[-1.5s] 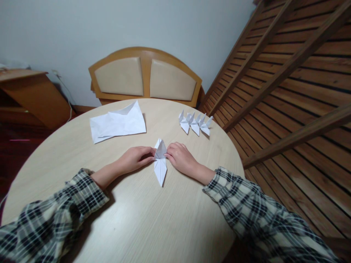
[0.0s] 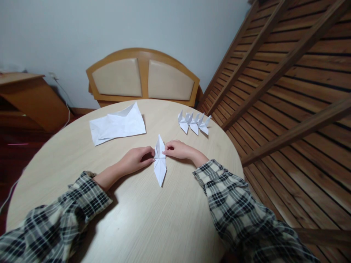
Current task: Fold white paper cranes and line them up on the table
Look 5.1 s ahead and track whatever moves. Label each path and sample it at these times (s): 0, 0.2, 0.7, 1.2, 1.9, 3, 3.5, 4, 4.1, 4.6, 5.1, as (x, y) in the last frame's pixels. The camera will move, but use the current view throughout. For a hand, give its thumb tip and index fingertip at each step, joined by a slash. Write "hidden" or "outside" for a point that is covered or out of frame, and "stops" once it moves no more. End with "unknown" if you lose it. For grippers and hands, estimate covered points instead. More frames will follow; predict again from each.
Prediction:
right hand: (163, 153)/(167, 156) (162, 152)/(168, 155) (161, 148)/(167, 154) (161, 149)/(167, 154) (161, 150)/(167, 153) (160, 150)/(168, 154) (158, 157)/(169, 155) (159, 158)/(168, 155) (159, 158)/(168, 155) (163, 146)/(164, 145) (161, 145)/(164, 150)

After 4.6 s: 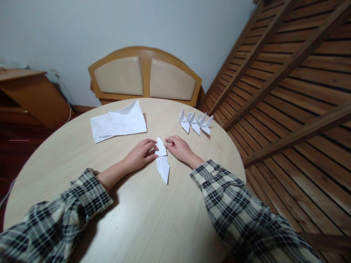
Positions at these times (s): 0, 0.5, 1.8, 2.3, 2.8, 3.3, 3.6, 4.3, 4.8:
partly folded white paper crane: (162, 159) (162, 159) (147, 146) (156, 151) (158, 152) stops
left hand: (157, 155)/(158, 151) (157, 155)/(157, 151) (149, 140)/(148, 142) (155, 145)/(154, 142) (154, 139)/(156, 145) (157, 147)/(157, 145) stops
right hand: (164, 145)/(165, 144) (162, 144)/(164, 149) (163, 142)/(165, 130) (158, 144)/(157, 151) (158, 144)/(160, 150) (158, 145)/(165, 152) (158, 146)/(165, 151) (159, 144)/(163, 151) (155, 149)/(154, 149)

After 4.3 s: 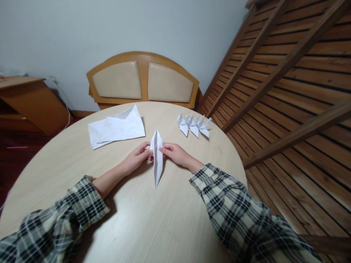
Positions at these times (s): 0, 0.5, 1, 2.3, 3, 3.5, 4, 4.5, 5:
partly folded white paper crane: (157, 157) (158, 158) (158, 156) (157, 157) (153, 157) (153, 157) (155, 155) (155, 151) (153, 143)
right hand: (157, 149)/(161, 155) (153, 153)/(153, 153) (154, 152)/(153, 151) (155, 149)/(157, 156) (157, 148)/(162, 150) (158, 155)/(154, 153) (159, 153)/(154, 152) (160, 152)/(155, 152) (158, 150)/(158, 151)

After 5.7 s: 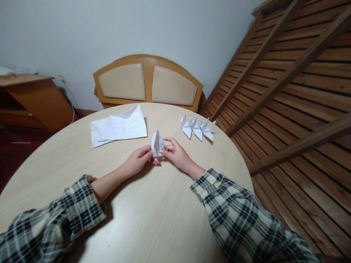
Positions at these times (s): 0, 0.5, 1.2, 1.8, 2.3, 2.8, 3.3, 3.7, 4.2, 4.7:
partly folded white paper crane: (157, 145) (159, 145) (161, 152) (160, 156) (160, 159) (161, 164) (161, 165) (160, 160) (157, 153) (159, 150)
left hand: (158, 151)/(159, 155) (159, 150)/(159, 156) (159, 154)/(154, 163) (158, 152)/(152, 163) (159, 154)/(152, 163) (159, 159)/(152, 167) (160, 159)/(153, 167) (159, 156)/(152, 164) (155, 149)/(153, 156) (160, 154)/(155, 161)
right hand: (159, 152)/(162, 144) (157, 153)/(160, 153) (157, 153)/(156, 156) (158, 151)/(157, 158) (156, 154)/(157, 160) (157, 153)/(161, 158) (162, 146)/(166, 156) (164, 142)/(165, 155) (158, 150)/(162, 159) (160, 147)/(163, 155)

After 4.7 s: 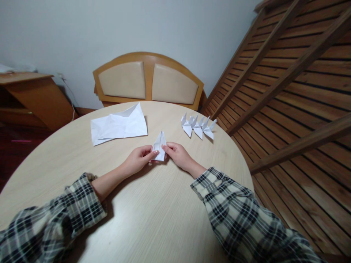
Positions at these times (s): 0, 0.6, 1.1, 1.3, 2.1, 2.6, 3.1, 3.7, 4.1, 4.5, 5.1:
partly folded white paper crane: (160, 148) (158, 145) (158, 142) (157, 140) (157, 141) (160, 144) (159, 147) (159, 146) stops
left hand: (160, 152)/(156, 159) (157, 149)/(153, 156) (158, 148)/(157, 156) (156, 146)/(156, 153) (155, 145)/(156, 154) (156, 148)/(155, 153) (155, 151)/(155, 150) (157, 150)/(152, 151) (157, 149)/(154, 154) stops
right hand: (160, 145)/(163, 154) (156, 153)/(161, 158) (157, 150)/(160, 156) (158, 149)/(161, 157) (159, 151)/(160, 155) (159, 156)/(156, 154) (157, 156)/(155, 155) (157, 156)/(155, 154) (157, 156)/(155, 154) (157, 153)/(157, 151) (157, 152)/(157, 147)

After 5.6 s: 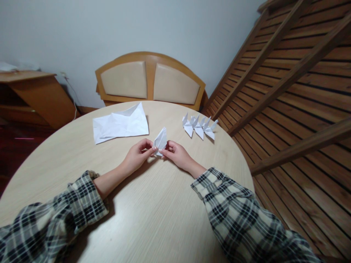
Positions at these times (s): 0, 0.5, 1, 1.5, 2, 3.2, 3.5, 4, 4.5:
partly folded white paper crane: (160, 142) (159, 146) (159, 148) (159, 153) (162, 158) (161, 159) (162, 160) (161, 154) (158, 146)
left hand: (158, 148)/(154, 149) (158, 150)/(158, 142) (159, 150)/(155, 157) (161, 154)/(160, 157) (163, 155)/(161, 163) (163, 158)/(159, 165) (164, 164)/(160, 165) (163, 157)/(160, 159) (160, 150)/(159, 152)
right hand: (158, 151)/(161, 150) (158, 151)/(162, 153) (159, 155)/(162, 156) (158, 153)/(159, 157) (158, 152)/(160, 159) (162, 144)/(165, 155) (164, 142)/(167, 154) (168, 138)/(168, 153) (158, 152)/(166, 160)

